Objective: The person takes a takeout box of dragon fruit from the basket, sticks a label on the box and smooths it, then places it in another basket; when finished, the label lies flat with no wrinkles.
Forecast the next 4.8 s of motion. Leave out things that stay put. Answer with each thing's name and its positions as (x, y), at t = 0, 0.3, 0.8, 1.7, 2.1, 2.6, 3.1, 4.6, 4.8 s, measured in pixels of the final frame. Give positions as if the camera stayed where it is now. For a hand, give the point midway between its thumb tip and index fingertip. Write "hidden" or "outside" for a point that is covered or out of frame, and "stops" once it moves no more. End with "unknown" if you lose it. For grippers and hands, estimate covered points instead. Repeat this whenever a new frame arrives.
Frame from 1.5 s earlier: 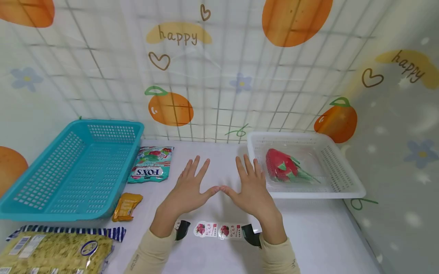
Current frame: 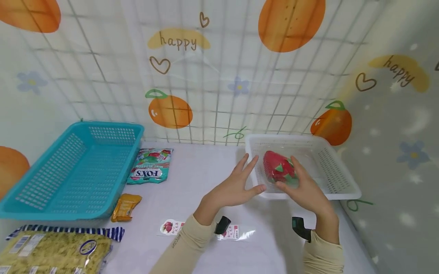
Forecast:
clear takeout box of dragon fruit: (289, 165) (289, 165) (289, 165) (289, 165) (291, 166) (292, 166) (291, 166) (293, 159) (293, 156)
left hand: (260, 171) (268, 172) (276, 171) (284, 169) (283, 170) (283, 169) (280, 169) (277, 159) (277, 158)
right hand: (282, 169) (295, 168) (308, 166) (310, 163) (310, 168) (307, 168) (305, 169) (311, 163) (311, 161)

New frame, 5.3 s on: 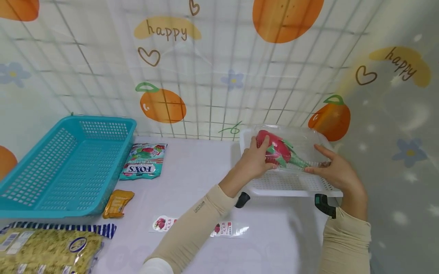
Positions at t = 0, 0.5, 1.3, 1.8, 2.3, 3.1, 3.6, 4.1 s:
clear takeout box of dragon fruit: (285, 150) (276, 148) (231, 146) (206, 151) (200, 155) (201, 160) stops
left hand: (271, 150) (258, 151) (212, 152) (187, 159) (181, 162) (184, 165) stops
right hand: (307, 155) (297, 153) (251, 150) (227, 156) (219, 162) (219, 166) stops

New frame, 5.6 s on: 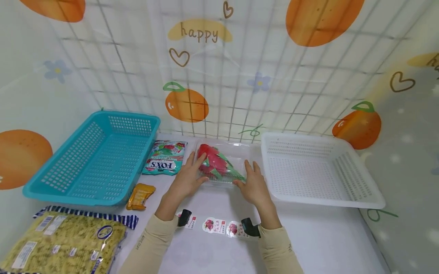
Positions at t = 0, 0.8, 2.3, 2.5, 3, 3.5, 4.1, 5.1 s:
right hand: (238, 170) (238, 170) (243, 169) (246, 173) (273, 189) (273, 206) (266, 217) (254, 231)

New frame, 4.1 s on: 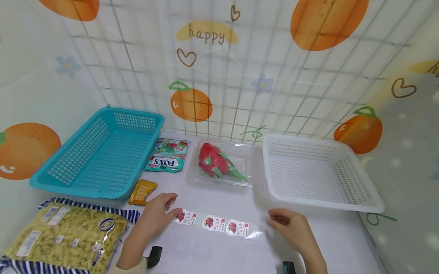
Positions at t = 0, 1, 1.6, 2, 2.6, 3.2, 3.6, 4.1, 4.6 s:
label backing strip: (217, 224) (217, 224) (218, 224) (216, 229) (218, 220) (219, 222) (218, 222) (226, 214) (227, 207)
dragon fruit label sticker: (214, 223) (214, 223) (214, 223) (211, 228) (212, 217) (210, 214) (210, 213) (221, 199) (228, 192)
left hand: (179, 202) (180, 209) (182, 212) (185, 212) (197, 210) (196, 210) (198, 203) (213, 186) (223, 175)
right hand: (266, 217) (254, 230) (252, 233) (248, 233) (244, 230) (241, 235) (239, 237) (233, 235) (222, 232)

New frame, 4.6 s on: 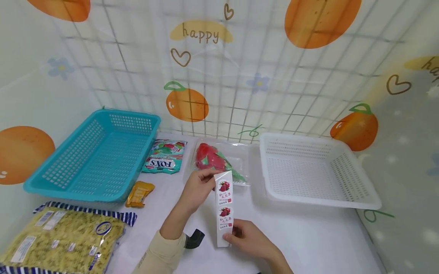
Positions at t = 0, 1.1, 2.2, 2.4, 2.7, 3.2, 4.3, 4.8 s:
label backing strip: (224, 208) (223, 195) (219, 200) (218, 201) (218, 201) (222, 200) (226, 226) (244, 226)
dragon fruit label sticker: (225, 192) (225, 188) (223, 190) (223, 191) (223, 191) (225, 192) (238, 197) (236, 197)
left hand: (220, 175) (220, 174) (221, 174) (222, 174) (222, 175) (222, 175) (228, 196) (228, 190)
right hand: (220, 232) (226, 175) (224, 178) (225, 178) (225, 179) (226, 184) (246, 187) (241, 188)

